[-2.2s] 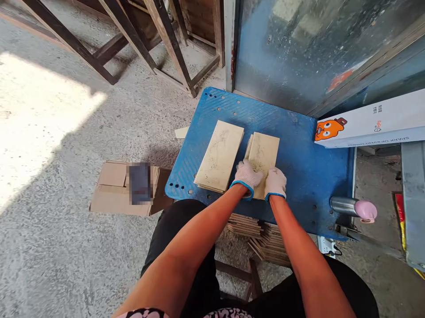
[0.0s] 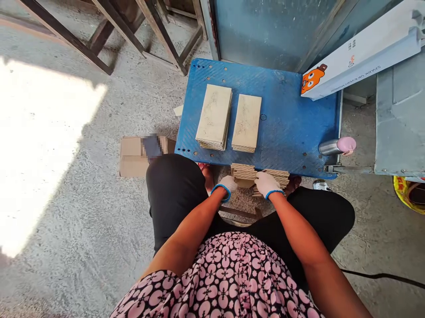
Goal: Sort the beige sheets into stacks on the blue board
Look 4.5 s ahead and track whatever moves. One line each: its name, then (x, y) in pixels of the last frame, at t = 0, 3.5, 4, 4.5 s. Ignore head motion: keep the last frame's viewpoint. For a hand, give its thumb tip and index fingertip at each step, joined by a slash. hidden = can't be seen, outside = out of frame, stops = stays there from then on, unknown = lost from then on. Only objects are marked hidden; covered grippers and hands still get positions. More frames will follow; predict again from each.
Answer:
beige rectangular sheet: (245, 183) (252, 117) (248, 117) (247, 117)
left hand: (235, 185)/(235, 185) (248, 120)/(243, 120) (247, 120)/(240, 121) (252, 122)/(238, 119)
right hand: (256, 181)/(255, 182) (262, 118)/(259, 123) (258, 121)/(255, 125) (257, 123)/(255, 128)

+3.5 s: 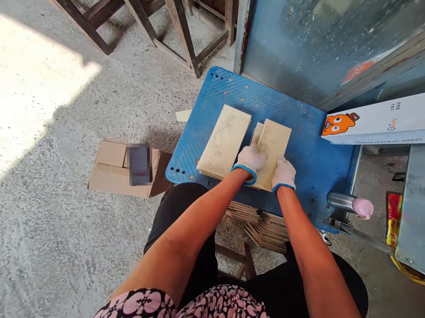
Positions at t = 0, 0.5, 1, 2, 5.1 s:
left hand: (265, 157)/(258, 153) (263, 155)/(254, 151) (268, 160)/(252, 149) (270, 177)/(262, 174) (266, 150)/(264, 157)
right hand: (279, 155)/(273, 158) (274, 157)/(268, 159) (272, 159)/(268, 162) (263, 219)/(260, 223) (282, 164)/(279, 159)

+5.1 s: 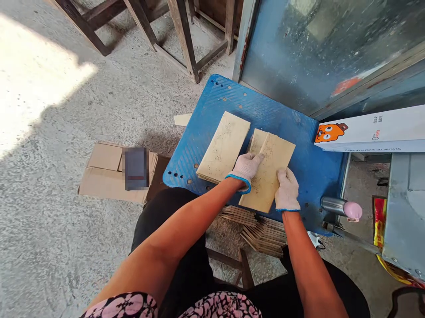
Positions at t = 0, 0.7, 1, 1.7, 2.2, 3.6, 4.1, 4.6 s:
beige rectangular sheet: (268, 173) (265, 159) (262, 159) (263, 160) (264, 160) (263, 161) (263, 158) (262, 158)
left hand: (264, 155)/(262, 162) (264, 159)/(255, 152) (262, 159)/(254, 147) (258, 161)/(254, 150) (262, 163)/(256, 152) (261, 166)/(251, 155) (262, 166)/(252, 153) (269, 177)/(267, 154)
right hand: (280, 170)/(276, 165) (271, 155)/(269, 155) (270, 157)/(266, 154) (268, 158)/(266, 156) (273, 157)/(272, 154) unknown

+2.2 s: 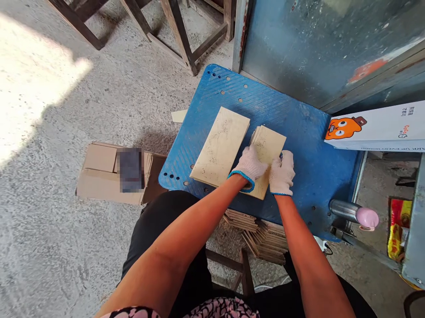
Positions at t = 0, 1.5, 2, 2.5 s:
left hand: (264, 164)/(257, 152) (263, 167)/(252, 155) (264, 167)/(253, 153) (270, 181)/(269, 155)

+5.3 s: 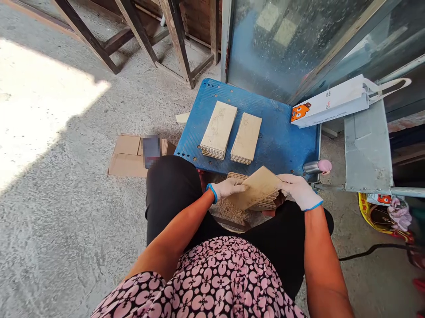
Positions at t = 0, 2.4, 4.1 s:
beige rectangular sheet: (256, 188) (248, 132) (246, 131)
left hand: (249, 191)/(249, 191) (247, 145)/(241, 137) (246, 159)/(237, 147)

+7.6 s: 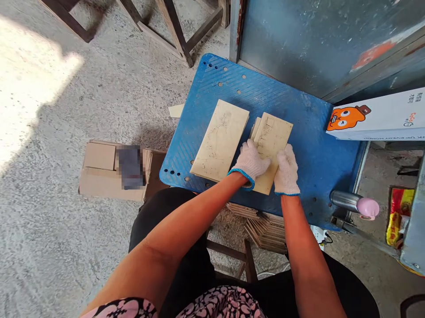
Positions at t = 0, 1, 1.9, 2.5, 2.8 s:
left hand: (268, 161)/(254, 144) (265, 165)/(256, 145) (269, 170)/(265, 143) (268, 174)/(264, 149) (270, 181)/(270, 167)
right hand: (281, 151)/(280, 142) (274, 144)/(281, 142) (257, 223)/(261, 209) (253, 232)/(253, 225) (251, 230)/(251, 229)

